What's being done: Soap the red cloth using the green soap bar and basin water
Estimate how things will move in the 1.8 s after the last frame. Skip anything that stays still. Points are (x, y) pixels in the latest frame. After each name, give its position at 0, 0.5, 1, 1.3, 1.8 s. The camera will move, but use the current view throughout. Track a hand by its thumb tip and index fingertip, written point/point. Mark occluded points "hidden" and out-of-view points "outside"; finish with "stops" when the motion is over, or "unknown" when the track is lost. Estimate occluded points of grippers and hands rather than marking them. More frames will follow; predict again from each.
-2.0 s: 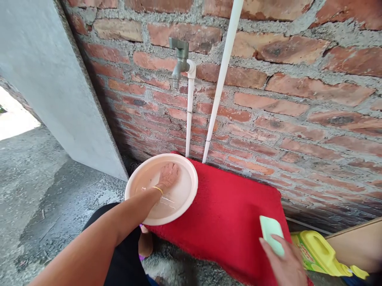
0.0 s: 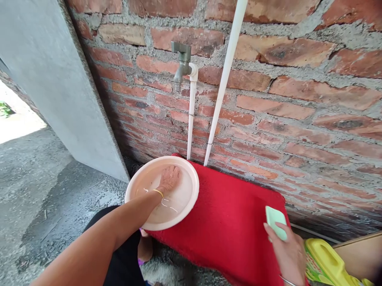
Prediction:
light green scrub brush: (276, 222) (213, 197) (207, 196) (203, 196) (284, 217)
right hand: (267, 223)/(272, 224) (211, 205)/(213, 200) unknown

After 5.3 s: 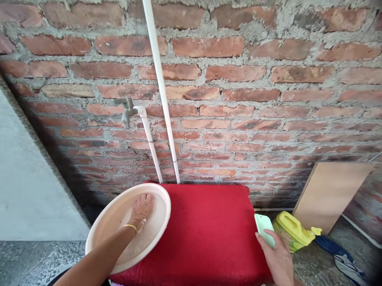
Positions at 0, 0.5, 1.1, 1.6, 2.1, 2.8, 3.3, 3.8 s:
light green scrub brush: (265, 229) (242, 229) (214, 230) (178, 211) (170, 263) (234, 233) (215, 243) (216, 248)

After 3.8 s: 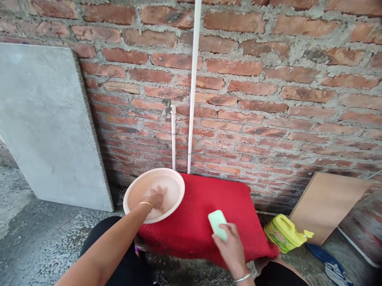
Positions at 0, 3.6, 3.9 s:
light green scrub brush: (218, 225) (239, 210) (257, 218)
right hand: (217, 236)/(218, 229) (236, 214)/(238, 212) (252, 218)/(254, 218)

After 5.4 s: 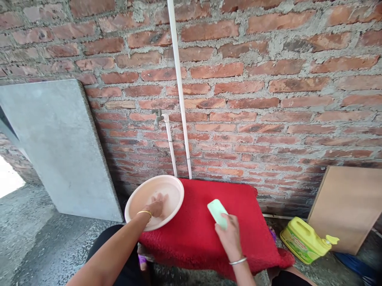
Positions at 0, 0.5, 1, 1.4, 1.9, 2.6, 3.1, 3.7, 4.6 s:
light green scrub brush: (218, 213) (234, 211) (210, 213) (217, 206) (224, 209) (267, 219) (207, 217) (267, 219) (253, 210)
right hand: (219, 224)/(220, 215) (233, 218)/(235, 213) (210, 220)/(212, 215) (216, 212)/(218, 208) (222, 216)/(225, 214) (263, 223)/(266, 225) (207, 223)/(209, 220) (262, 223)/(261, 221) (249, 214)/(253, 214)

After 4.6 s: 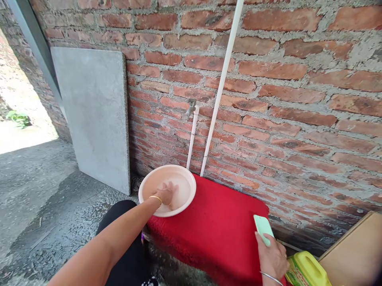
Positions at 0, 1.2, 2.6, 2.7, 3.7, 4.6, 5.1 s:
light green scrub brush: (264, 230) (280, 243) (244, 242) (213, 234) (225, 232) (209, 223) (202, 218)
right hand: (260, 232)/(262, 233) (275, 245)/(275, 247) (240, 249)/(241, 249) (210, 242)/(213, 243) (223, 242)/(225, 243) unknown

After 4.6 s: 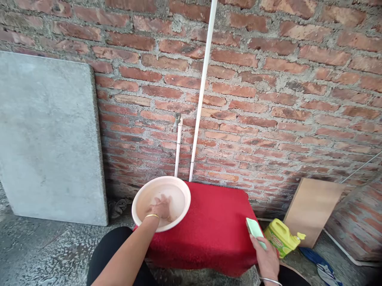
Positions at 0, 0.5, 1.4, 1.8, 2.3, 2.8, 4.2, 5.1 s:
light green scrub brush: (207, 221) (200, 220) (201, 212) (237, 214) (253, 220) (236, 210) (198, 202) (245, 210)

